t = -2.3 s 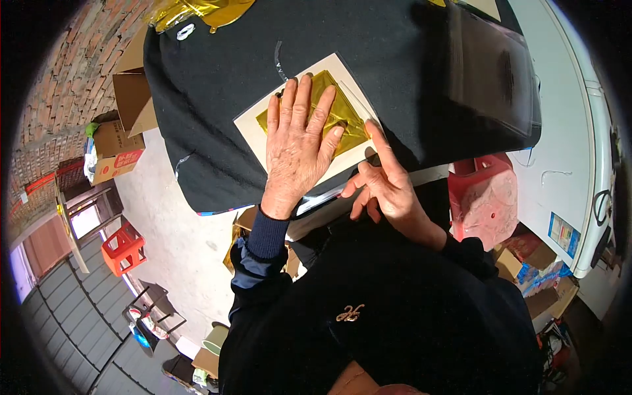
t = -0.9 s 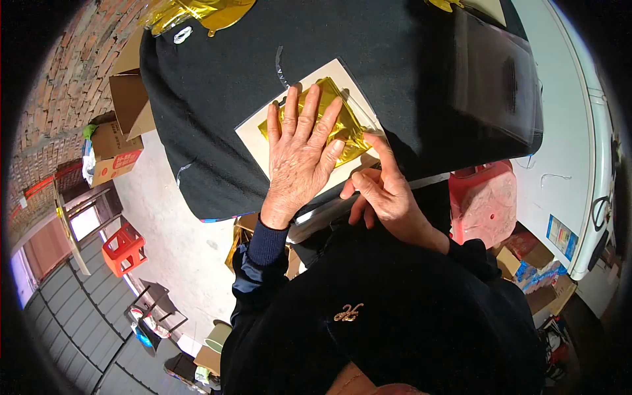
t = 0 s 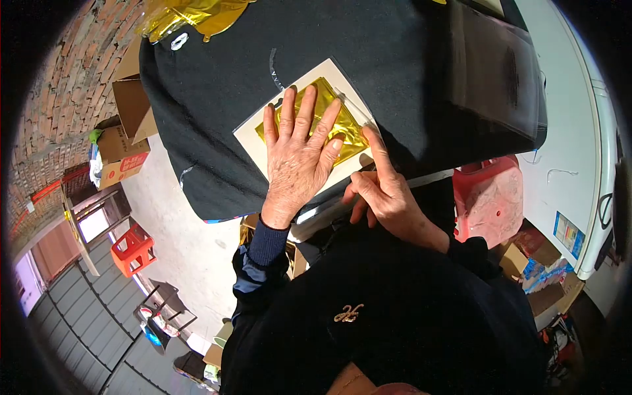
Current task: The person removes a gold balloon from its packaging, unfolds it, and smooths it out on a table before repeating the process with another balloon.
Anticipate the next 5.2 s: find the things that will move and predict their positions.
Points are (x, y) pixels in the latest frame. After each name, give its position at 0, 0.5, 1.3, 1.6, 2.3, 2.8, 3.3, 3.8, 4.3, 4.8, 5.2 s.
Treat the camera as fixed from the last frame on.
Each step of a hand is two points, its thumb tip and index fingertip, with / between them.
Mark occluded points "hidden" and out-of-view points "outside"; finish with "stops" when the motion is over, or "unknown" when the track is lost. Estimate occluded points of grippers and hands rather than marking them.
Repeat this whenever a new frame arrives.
clear adhesive backing strip: hidden hidden hidden hidden hidden hidden hidden hidden (341, 190) (345, 195) (349, 180)
right hand: (354, 178)/(368, 127) (350, 171)/(357, 136) (351, 172)/(355, 135) (354, 175)/(359, 133) (359, 191)/(365, 144) (348, 191)/(369, 139) (343, 197)/(356, 136) (340, 190)/(369, 128) (354, 193)/(376, 134) (398, 178)/(397, 168) (402, 175)/(399, 168)

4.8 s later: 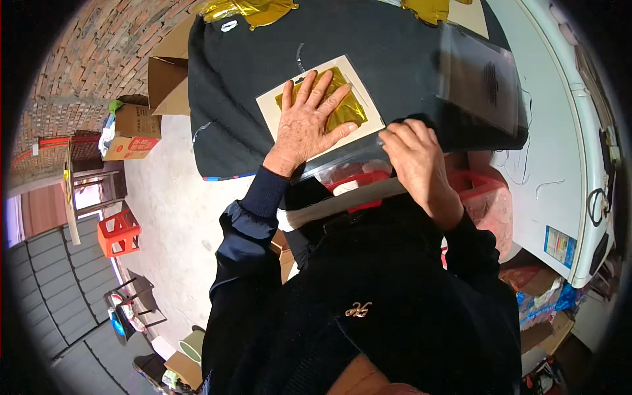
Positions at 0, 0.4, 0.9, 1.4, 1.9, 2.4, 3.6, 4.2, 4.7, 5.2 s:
clear adhesive backing strip: (341, 158) (346, 148) (343, 147) (347, 145) (343, 158) (371, 313) (372, 285) stops
left hand: (358, 130)/(350, 88) (358, 121)/(352, 79) (357, 120)/(352, 79) (359, 122)/(352, 80) (358, 122)/(353, 80) (358, 128)/(355, 80) (304, 183)/(299, 150) (291, 145)/(289, 144) (290, 142)/(286, 142) (298, 144)/(287, 149)
right hand: (388, 146)/(387, 135) (391, 145)/(389, 136) (391, 136)/(387, 127) (388, 131)/(386, 129) (386, 193)/(386, 192) (417, 308)/(420, 302) (393, 164)/(384, 153) (386, 132)/(387, 132) (381, 126)/(387, 127) (383, 124)/(385, 126)

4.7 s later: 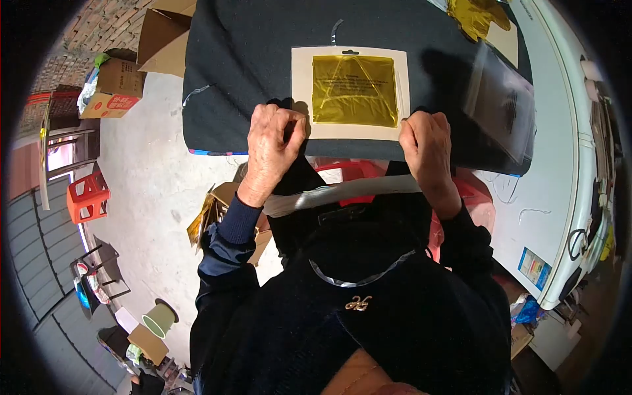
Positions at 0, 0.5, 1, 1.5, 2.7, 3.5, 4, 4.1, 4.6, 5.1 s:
gold balloon packet with cream card: (352, 93) (350, 93) (351, 91) (350, 103) (244, 129) (174, 209) (184, 221) (183, 218) (178, 205) (185, 198)
clear adhesive backing strip: (359, 283) (359, 283) (359, 283) (359, 283) (337, 134) (247, 105) hidden hidden hidden hidden
clear adhesive backing strip: (335, 32) (335, 32) (335, 32) (335, 32) hidden (194, 93) hidden hidden hidden hidden
left hand: (302, 123)/(297, 122) (311, 127)/(298, 130) (296, 132)/(297, 113) (288, 139)/(291, 122) (218, 181)/(226, 169) (184, 241)/(183, 235) (194, 251)/(195, 249) (194, 249)/(192, 245) (186, 242)/(186, 231) (194, 224)/(200, 218)
right hand: (403, 126)/(410, 129) (406, 124)/(410, 127) (412, 126)/(410, 111) (411, 109)/(419, 101) (359, 150)/(360, 154) (214, 105)/(216, 94) (185, 118)/(176, 107) (182, 166)/(175, 156) (198, 208)/(199, 194) (210, 207)/(209, 201)

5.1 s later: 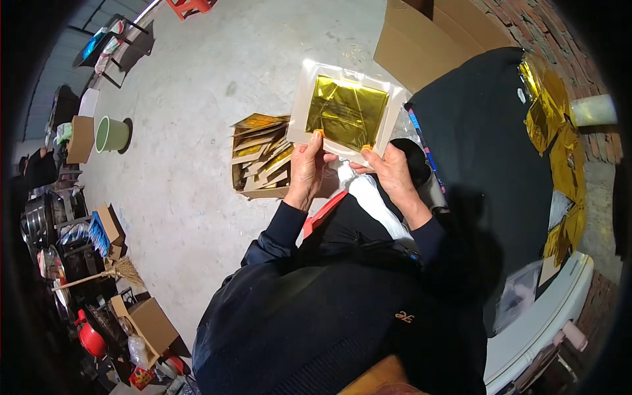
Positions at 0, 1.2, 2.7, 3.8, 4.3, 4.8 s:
gold balloon packet with cream card: (347, 113) (262, 167) hidden hidden hidden hidden
gold letter A foil balloon: (565, 158) (565, 158) (575, 164) (587, 169) (602, 194) hidden
left hand: (318, 132)/(325, 136) (249, 174)/(247, 171) (557, 175)/(563, 169) (557, 182)/(566, 167) unknown
right hand: (364, 149)/(359, 142) (439, 205)/(431, 211) (554, 171)/(557, 178) (605, 182)/(603, 181) unknown

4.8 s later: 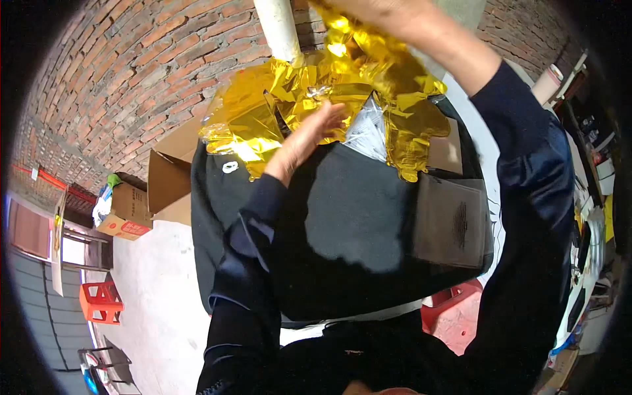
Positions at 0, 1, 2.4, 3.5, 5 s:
gold letter A foil balloon: (370, 49) hidden (305, 271) (311, 266) (311, 266)

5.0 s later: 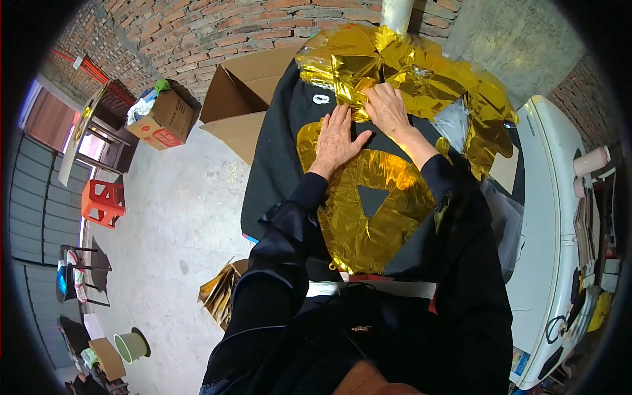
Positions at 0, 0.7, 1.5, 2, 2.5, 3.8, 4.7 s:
gold foil letter balloon: (344, 69) (346, 69) (350, 52) (370, 13) outside (511, 58) (454, 63)
left hand: (369, 133)/(348, 107) (370, 135)/(353, 109) (371, 98)/(359, 84) (371, 77)/(359, 64) (371, 64)/(352, 59) (403, 37)/(396, 35) (395, 85)/(386, 87)
right hand: (366, 105)/(367, 99) (361, 98)/(376, 109) (376, 51)/(382, 50) outside unknown

